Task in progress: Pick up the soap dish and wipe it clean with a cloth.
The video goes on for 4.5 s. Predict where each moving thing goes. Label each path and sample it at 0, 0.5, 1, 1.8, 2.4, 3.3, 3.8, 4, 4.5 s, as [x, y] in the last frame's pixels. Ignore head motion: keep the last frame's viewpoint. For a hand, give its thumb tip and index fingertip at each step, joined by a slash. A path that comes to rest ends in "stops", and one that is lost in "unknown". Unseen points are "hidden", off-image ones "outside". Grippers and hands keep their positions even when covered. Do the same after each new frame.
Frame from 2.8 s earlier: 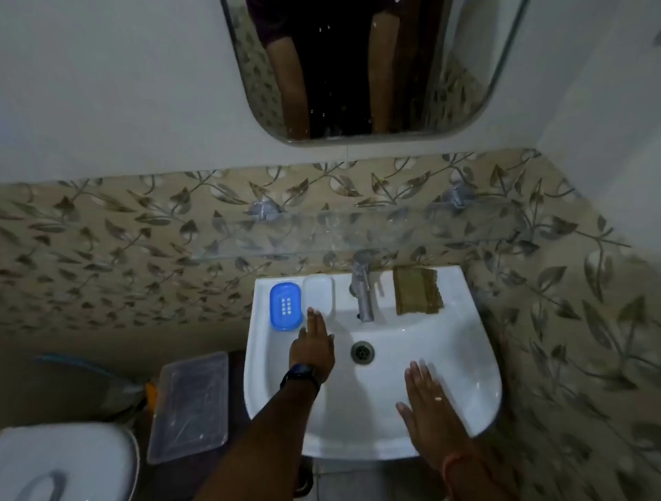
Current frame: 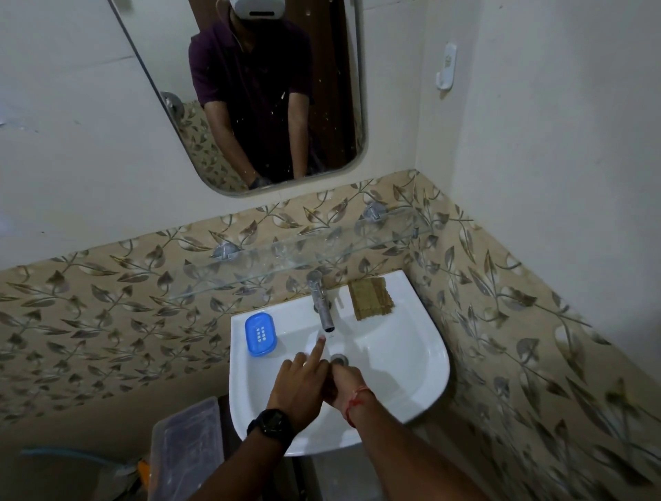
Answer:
white plastic soap dish: hidden [333, 372] [306, 365] [313, 379] [312, 367] [301, 333] [314, 340] [307, 326] [319, 337]
olive green cloth: [370, 297] [370, 297] [367, 292] [373, 326] [316, 341] [310, 338] [319, 328] [318, 338] [325, 324]
left hand: [318, 383]/[327, 363] [345, 385]/[329, 347] [318, 363]/[296, 352] [294, 361]/[296, 354] [299, 325]/[329, 331] [277, 301]/[316, 309] [290, 303]/[329, 313] [284, 295]/[320, 310] [292, 299]/[333, 309]
right hand: [322, 371]/[319, 371] [343, 387]/[329, 387] [349, 309]/[359, 302] [382, 311]/[372, 314] [305, 351]/[303, 344] [298, 337]/[302, 342] [305, 322]/[308, 333] [303, 336]/[310, 345] [313, 315]/[320, 325]

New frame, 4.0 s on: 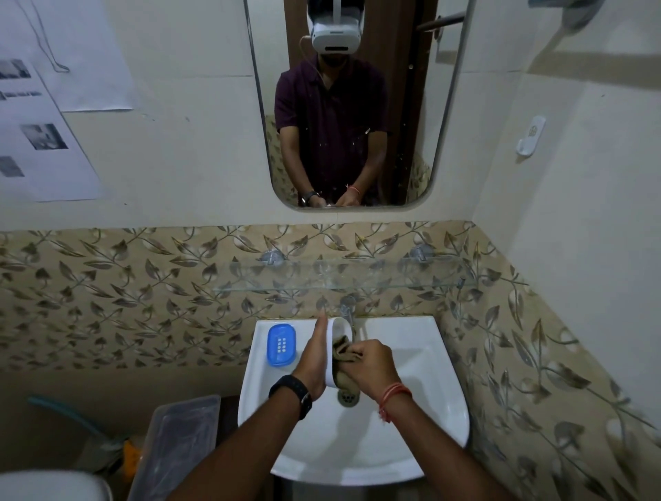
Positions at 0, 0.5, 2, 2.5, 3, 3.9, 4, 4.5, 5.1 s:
white plastic soap dish: [337, 349] [346, 363] [326, 352] [326, 342] [328, 341] [341, 368] [336, 366] [339, 374] [354, 326]
olive green cloth: [346, 364] [356, 352] [382, 325] [332, 372] [333, 364] [346, 334] [340, 339] [351, 340] [383, 342]
left hand: [324, 313]/[354, 337] [331, 319]/[366, 338] [312, 315]/[334, 328] [308, 317]/[337, 331] [313, 321]/[342, 335] [322, 325]/[339, 332] [315, 325]/[334, 332] [323, 331]/[338, 343] [327, 327]/[342, 326]
right hand: [334, 358]/[340, 369] [348, 340]/[354, 352] [383, 327]/[376, 325] [349, 400]/[333, 363] [349, 390]/[333, 354] [350, 343]/[338, 320] [348, 361]/[340, 333] [353, 366]/[345, 336] [382, 340]/[381, 322]

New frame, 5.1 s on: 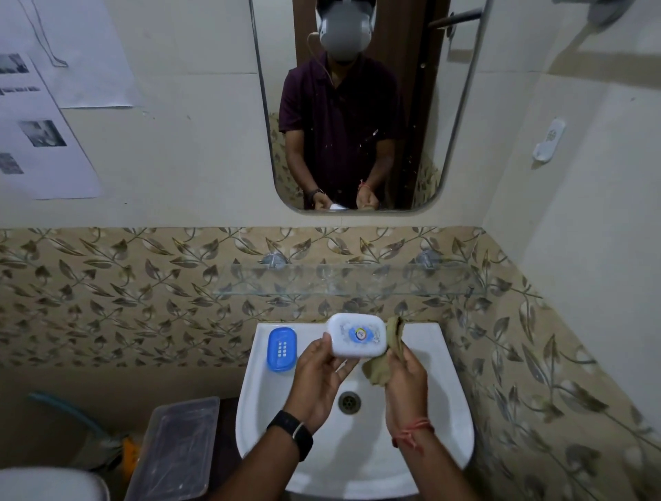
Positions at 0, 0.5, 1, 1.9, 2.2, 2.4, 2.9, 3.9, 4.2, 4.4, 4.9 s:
white plastic soap dish: [356, 336] [356, 334] [363, 338] [372, 352] [383, 354] hidden hidden [368, 355] [364, 365] [368, 362] [348, 330]
olive green cloth: [386, 353] [383, 356] [387, 350] [386, 336] [395, 336] [370, 339] [369, 342] [383, 328] [353, 341] [361, 327] [371, 375]
left hand: [329, 336]/[344, 335] [344, 342]/[351, 346] [358, 344]/[364, 345] [373, 356]/[379, 340] [370, 356]/[378, 345] [373, 356]/[376, 338] [370, 359]/[375, 340] [359, 355]/[368, 357] [358, 355]/[363, 352] [357, 364]/[355, 371] [337, 357]/[340, 360]
right hand: [386, 351]/[385, 332] [377, 358]/[375, 340] [371, 373]/[380, 344] [385, 357]/[376, 329] [400, 352]/[397, 323] [377, 363]/[369, 330] [374, 367]/[371, 332] [384, 343]/[373, 323] [375, 341]/[352, 328] [381, 331]/[371, 340] [389, 342]/[360, 336]

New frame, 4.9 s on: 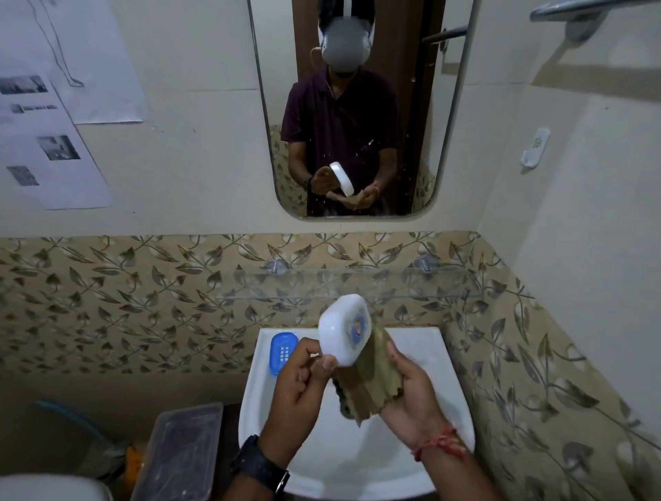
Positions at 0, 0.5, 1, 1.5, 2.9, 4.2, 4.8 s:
white plastic soap dish: [345, 329] [340, 347] [333, 344] [326, 338] [335, 330] [353, 339] [357, 348]
olive green cloth: [369, 374] [372, 356] [365, 326] [344, 309] [349, 309] [385, 358] [368, 396]
left hand: [334, 354]/[338, 358] [323, 349]/[338, 344] [314, 351]/[326, 341] [327, 343]/[340, 331] [330, 329]/[346, 320] [344, 378]/[354, 342] [344, 387]/[357, 353]
right hand: [385, 341]/[358, 336] [355, 337]/[353, 330] [356, 327]/[350, 311] [341, 316]/[340, 285] [344, 318]/[347, 283] [398, 340]/[374, 328] [381, 359]/[355, 350]

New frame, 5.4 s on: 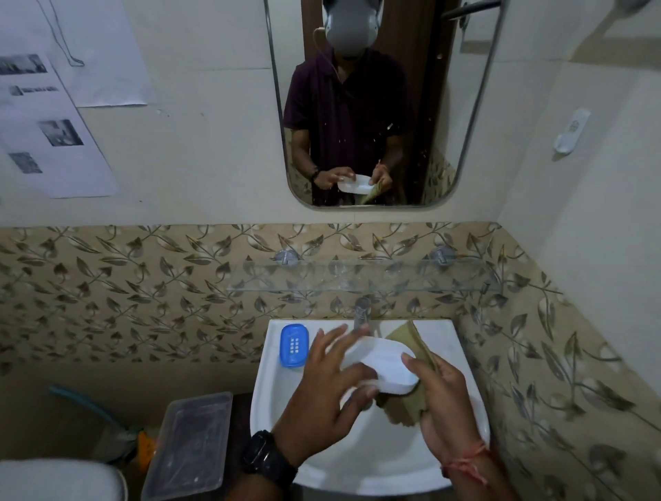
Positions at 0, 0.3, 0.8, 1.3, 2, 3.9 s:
white plastic soap dish: [379, 366] [345, 357] [339, 368] [340, 367] [335, 375] hidden
olive green cloth: [410, 372] [380, 409] [341, 337] [346, 391] [366, 388] hidden
left hand: [374, 382]/[377, 372] [335, 350]/[317, 316] [334, 344]/[323, 314] [333, 345]/[325, 313] [341, 347]/[333, 314] unknown
right hand: [402, 357]/[398, 345] [387, 367]/[371, 364] [355, 343]/[339, 321] [360, 397]/[344, 391] [350, 353]/[330, 344] unknown

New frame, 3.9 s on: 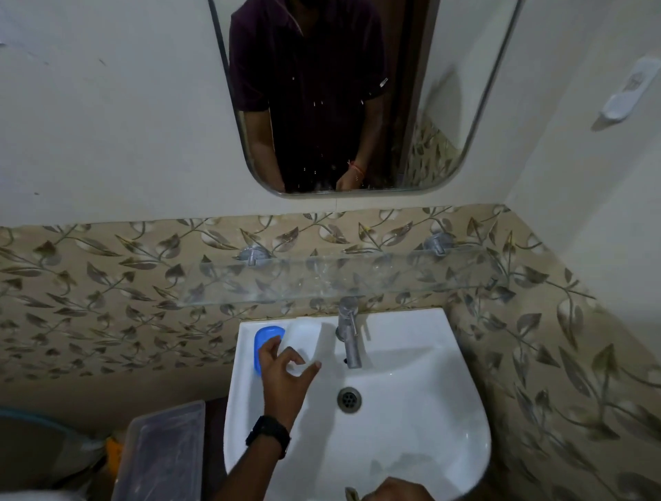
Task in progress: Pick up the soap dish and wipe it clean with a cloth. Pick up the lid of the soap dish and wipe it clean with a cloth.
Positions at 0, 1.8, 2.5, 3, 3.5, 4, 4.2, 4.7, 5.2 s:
blue perforated soap dish lid: [268, 347] hidden [339, 421] [358, 403] [329, 389] [336, 380] [326, 399] [333, 409] [343, 408]
olive green cloth: hidden hidden [355, 391] [343, 427] [354, 372] [314, 430] [355, 370] [322, 447] [331, 464]

